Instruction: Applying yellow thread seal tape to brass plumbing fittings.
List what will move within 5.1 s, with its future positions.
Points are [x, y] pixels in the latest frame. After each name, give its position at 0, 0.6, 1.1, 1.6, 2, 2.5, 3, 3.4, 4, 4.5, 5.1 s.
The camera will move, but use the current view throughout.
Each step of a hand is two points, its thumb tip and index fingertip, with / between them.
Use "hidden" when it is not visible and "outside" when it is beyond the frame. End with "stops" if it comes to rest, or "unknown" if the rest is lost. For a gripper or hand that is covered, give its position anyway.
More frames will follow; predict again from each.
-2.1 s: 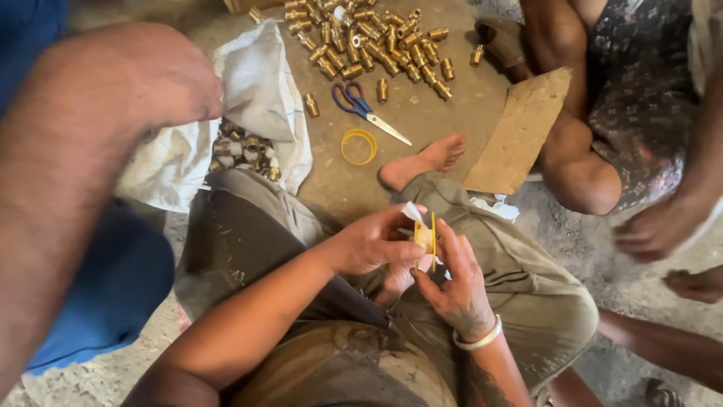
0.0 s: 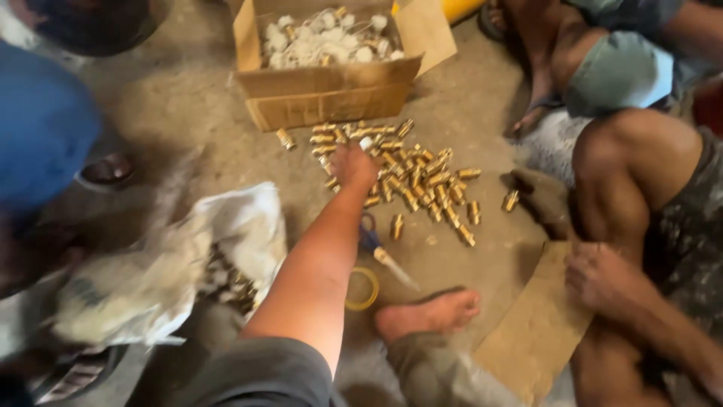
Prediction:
brass fitting with white taped end: [366, 145] [405, 220] hidden hidden hidden hidden hidden hidden hidden hidden hidden
brass threaded fitting: [310, 251] [310, 251] [310, 251] [310, 251] [332, 247] [360, 243] outside outside outside outside outside
left hand: [381, 160]/[358, 147] [373, 183]/[347, 161] [271, 227]/[264, 213] [336, 346]/[336, 337] [339, 219]/[333, 214] [358, 245]/[359, 229] outside outside outside outside outside

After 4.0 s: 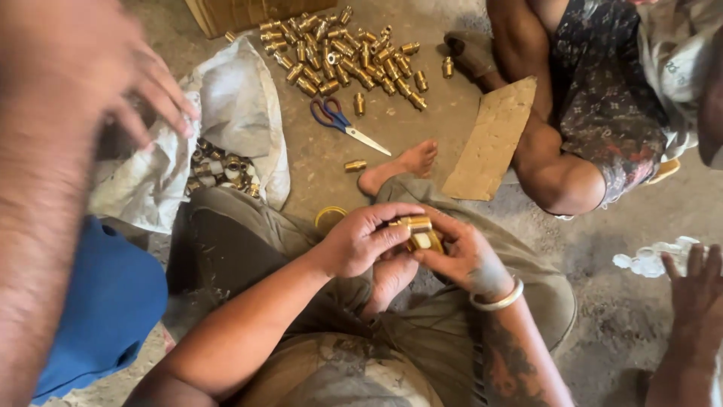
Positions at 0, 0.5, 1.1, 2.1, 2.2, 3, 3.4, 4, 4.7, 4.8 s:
yellow thread seal tape spool: [424, 240] [411, 244] [447, 183] [390, 235] [398, 254] [482, 186] [421, 260] [467, 178] [404, 249] [398, 269]
brass threaded fitting: [412, 224] [394, 199] [398, 221] [371, 191] [375, 186] [408, 221] [389, 200] [415, 242] [424, 241] [405, 223]
left hand: [406, 230]/[424, 214] [395, 209]/[405, 186] [417, 225]/[427, 220] [392, 170]/[384, 171] [392, 165]/[381, 162] [404, 190]/[398, 190] [395, 172]/[392, 178] [411, 200]/[402, 205] [413, 198]/[408, 203] [401, 190]/[396, 196]
right hand: [417, 256]/[414, 210] [422, 267]/[428, 212] [460, 222]/[487, 141] [398, 261]/[424, 201] [407, 281]/[432, 211] [516, 236]/[498, 139] [422, 314]/[450, 214] [476, 226]/[465, 140] [403, 276]/[405, 215] [399, 312]/[414, 227]

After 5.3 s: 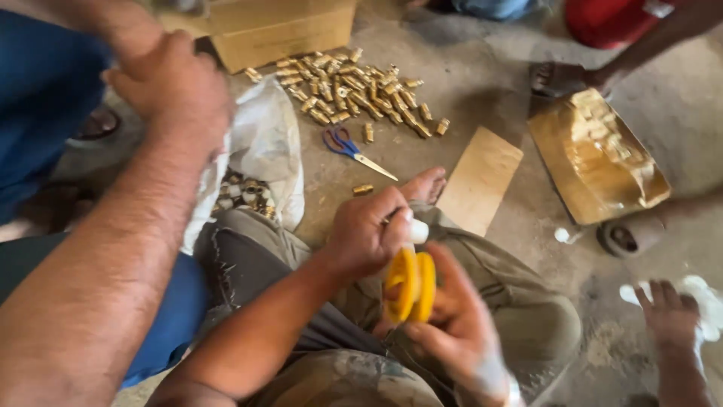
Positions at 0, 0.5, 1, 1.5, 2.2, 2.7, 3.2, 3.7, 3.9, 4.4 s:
yellow thread seal tape spool: [411, 285] [421, 284] [431, 299] [429, 288] [422, 260] [411, 292] [434, 220] [438, 244] [428, 249] [418, 264]
brass threaded fitting: [415, 231] [417, 236] [424, 242] [425, 237] [413, 212] [417, 209] [420, 252] [418, 254] [414, 252] [386, 223]
left hand: [409, 211]/[421, 201] [412, 220]/[411, 224] [418, 223]/[416, 226] [422, 220]/[423, 222] [400, 196]/[398, 206] [410, 187]/[409, 197] [410, 228]/[413, 239] [416, 273]/[421, 246] [413, 270]/[421, 245] [394, 240]/[395, 228]
right hand: [416, 322]/[420, 251] [427, 318]/[435, 244] [436, 334]/[452, 256] [439, 326]/[448, 254] [445, 293]/[436, 228] [429, 330]/[448, 259] [424, 259]/[437, 200] [424, 275]/[429, 222] [418, 274]/[423, 224] [420, 293]/[416, 235]

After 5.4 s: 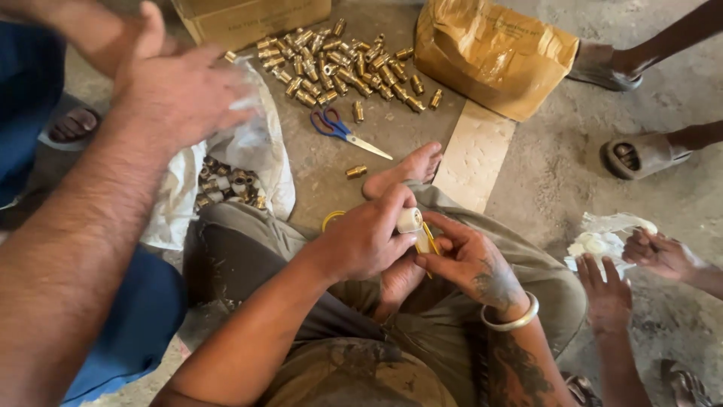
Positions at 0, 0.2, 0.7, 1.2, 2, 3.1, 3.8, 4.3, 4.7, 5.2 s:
yellow thread seal tape spool: [425, 241] [430, 237] [425, 231] [410, 260] [474, 235] [359, 209] [317, 214] [328, 196] [325, 197] [376, 219]
brass threaded fitting: [408, 220] [412, 214] [405, 214] [396, 221] [334, 191] hidden hidden hidden hidden hidden
left hand: [414, 240]/[408, 205] [411, 232]/[413, 208] [406, 232]/[410, 209] [398, 233]/[393, 215] [348, 204]/[346, 195] [245, 145]/[235, 133] [106, 76]/[197, 83] [280, 169]/[286, 147] [330, 195]/[328, 186] [348, 237]/[333, 217]
right hand: [422, 263]/[419, 216] [420, 255]/[416, 210] [416, 259]/[415, 208] [401, 236]/[395, 230] [474, 242]/[477, 216] [382, 211]/[375, 195] [325, 220]/[334, 207] [337, 200]/[348, 189] [350, 195]/[351, 181] [391, 211]/[398, 205]

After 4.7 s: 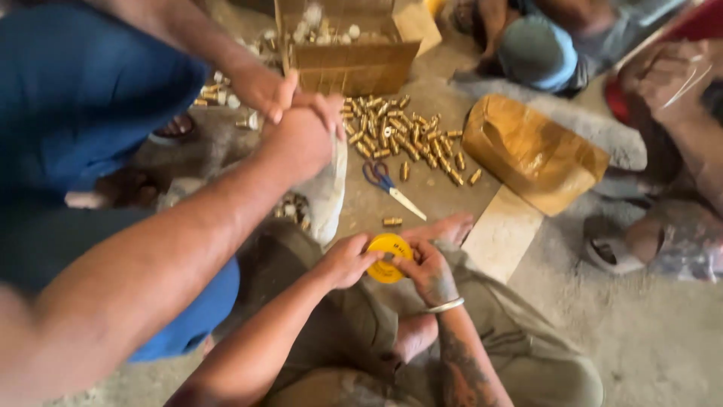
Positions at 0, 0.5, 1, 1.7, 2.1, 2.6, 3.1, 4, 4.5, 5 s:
yellow thread seal tape spool: [387, 258] [409, 290] [394, 280] stops
wrapped stack of yellow tape rolls: [433, 6] [433, 6] [433, 6] [433, 6] [433, 6] [433, 6] [433, 6] [432, 200] [431, 211] [471, 200]
left hand: [379, 257]/[377, 248] [382, 300]/[371, 277] [368, 347]/[364, 330] [365, 333]/[360, 318] [324, 294]/[317, 252] [326, 290]/[320, 253] [330, 290]/[323, 253] [330, 293]/[323, 255] [333, 280]/[323, 246] [333, 274]/[323, 238]
right hand: [396, 261]/[398, 249] [419, 285]/[427, 282] [418, 290]/[426, 281] [451, 197]/[447, 187] [436, 133]/[447, 110] [448, 130]/[451, 127] [444, 128]/[455, 104] [467, 223]/[494, 232] [464, 240]/[471, 247] [473, 253]/[481, 247]

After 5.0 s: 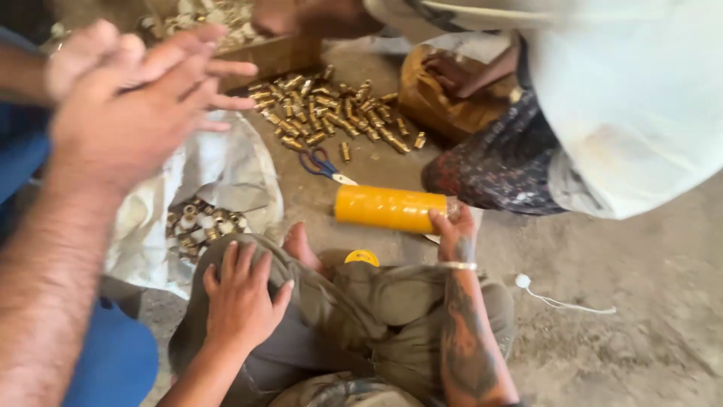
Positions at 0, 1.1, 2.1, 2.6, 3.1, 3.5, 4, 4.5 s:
wrapped stack of yellow tape rolls: [390, 209] [372, 342] [352, 316] [361, 323] [355, 361] [381, 359] [393, 353] [398, 335]
full yellow spool of white tape: hidden hidden hidden hidden hidden hidden [433, 330] [451, 311]
left hand: [291, 281]/[269, 246] [336, 234]/[352, 228] [337, 233]/[346, 229] [348, 240]/[346, 235] [406, 342]/[411, 286] [416, 350]/[419, 299] [412, 363]/[418, 304] [407, 334]/[408, 276]
right hand: [434, 211]/[441, 201] [416, 307]/[444, 257] [415, 298]/[444, 280] [416, 298]/[441, 282] [406, 330]/[426, 290] [415, 340]/[434, 299] [425, 358]/[445, 308] [437, 345]/[466, 285]

